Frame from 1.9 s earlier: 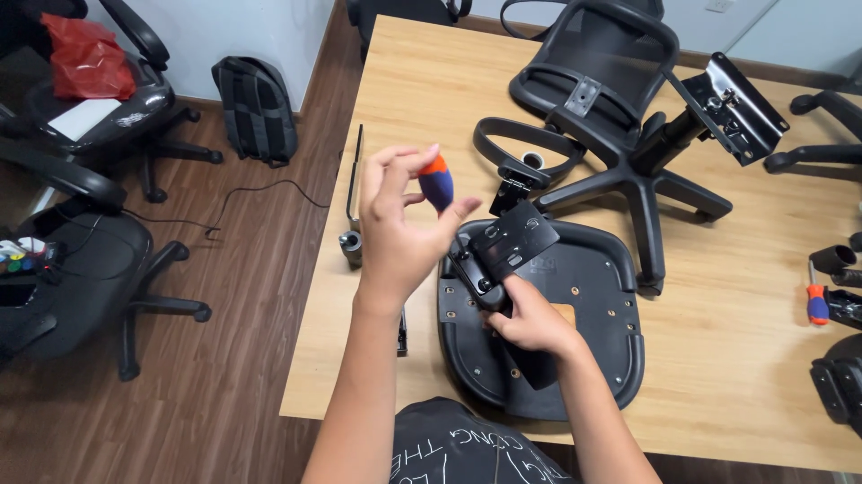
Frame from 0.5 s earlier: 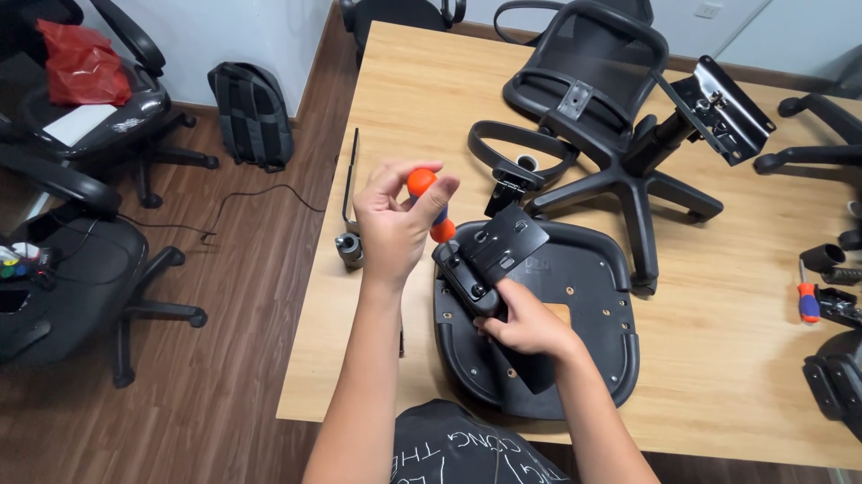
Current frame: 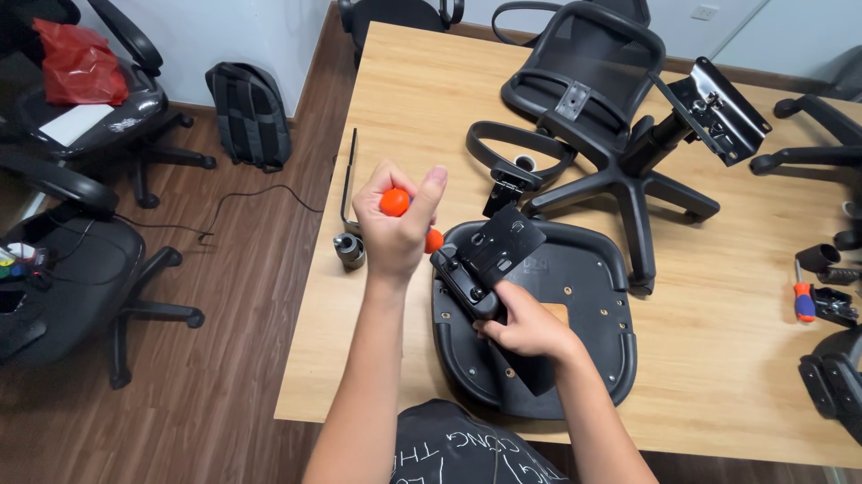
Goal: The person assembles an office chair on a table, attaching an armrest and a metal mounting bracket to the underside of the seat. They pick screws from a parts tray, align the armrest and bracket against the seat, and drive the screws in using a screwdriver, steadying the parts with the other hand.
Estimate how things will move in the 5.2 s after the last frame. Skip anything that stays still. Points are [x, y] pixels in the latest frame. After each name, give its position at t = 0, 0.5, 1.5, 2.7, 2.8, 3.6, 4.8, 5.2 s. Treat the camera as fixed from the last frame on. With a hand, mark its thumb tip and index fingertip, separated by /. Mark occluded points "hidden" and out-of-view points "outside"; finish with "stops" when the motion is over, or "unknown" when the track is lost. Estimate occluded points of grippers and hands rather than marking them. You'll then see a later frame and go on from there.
orange and blue screwdriver: [424, 231] [427, 215] [410, 222] [411, 236] [423, 246] [451, 240] [467, 222] [480, 207]
left hand: [434, 176]/[413, 200] [421, 167]/[419, 162] [354, 143]/[387, 189] [377, 164]/[390, 216] [387, 171]/[397, 223] [437, 169]/[445, 209] [483, 208]/[484, 171] [502, 208]/[484, 143]
right hand: [481, 325]/[471, 291] [481, 327]/[476, 297] [480, 325]/[472, 285] [472, 313]/[476, 286] [475, 309]/[479, 284] [474, 309]/[476, 284] [471, 325]/[471, 285] [471, 324]/[474, 287]

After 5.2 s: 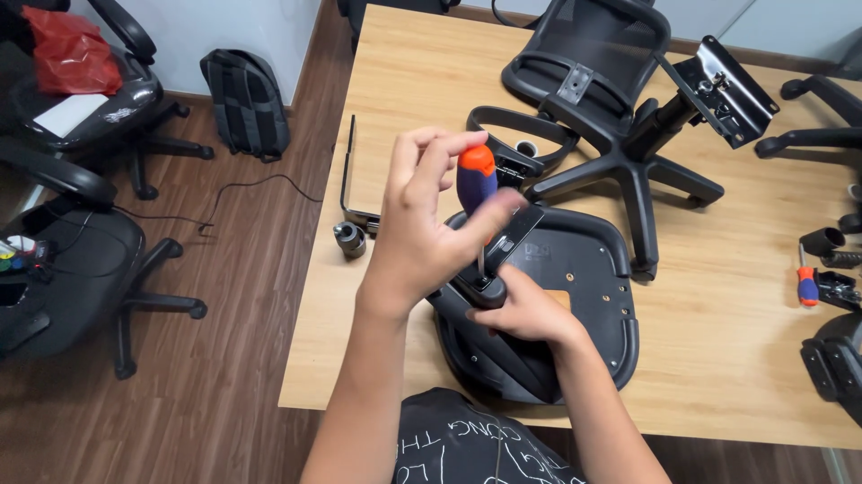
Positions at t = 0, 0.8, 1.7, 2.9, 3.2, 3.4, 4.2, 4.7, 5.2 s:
orange and blue screwdriver: [478, 199] [472, 212] [460, 205] [463, 244] [467, 238] [463, 235] [462, 236] [447, 217] [444, 225]
black armrest with metal bracket: [486, 292] [485, 291] [480, 294] [483, 298] [481, 293] [481, 291] [484, 293] [491, 277] [510, 265]
left hand: [501, 200]/[482, 132] [483, 198]/[475, 152] [500, 184]/[475, 148] [493, 159]/[466, 199] [497, 159]/[490, 195] [486, 157]/[480, 197] [487, 172]/[476, 209] [460, 167]/[453, 206] [492, 212]/[463, 212]
right hand: [471, 317]/[474, 280] [471, 318]/[471, 276] [468, 322]/[462, 272] [469, 331]/[461, 299] [460, 324]/[466, 300] [466, 320]/[471, 296] [469, 326]/[475, 300] [470, 305]/[474, 272] [490, 264]/[497, 243]

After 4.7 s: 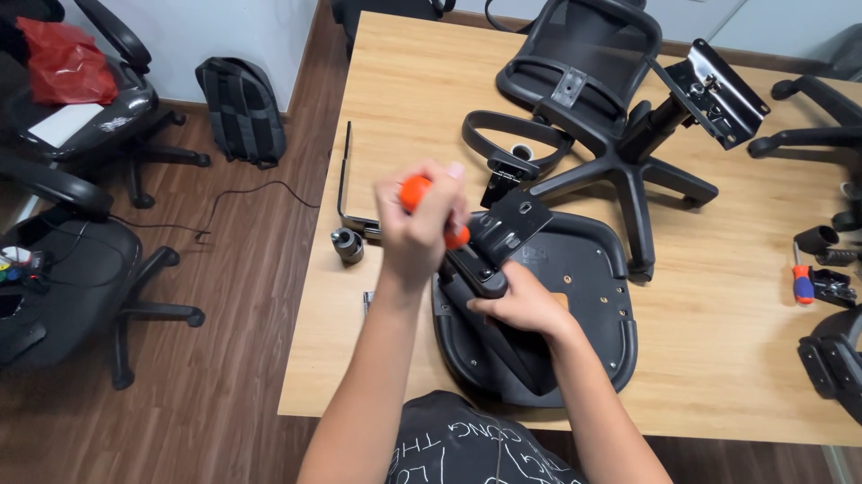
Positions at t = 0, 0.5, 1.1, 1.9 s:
black armrest with metal bracket: [490, 280] [509, 267] [514, 260] [505, 263]
left hand: [456, 171]/[450, 210] [490, 215]/[461, 215] [410, 159]/[412, 195] [415, 159]/[418, 196]
right hand: [470, 308]/[473, 274] [489, 266]/[496, 246] [485, 271]/[503, 224] [475, 278]/[487, 232]

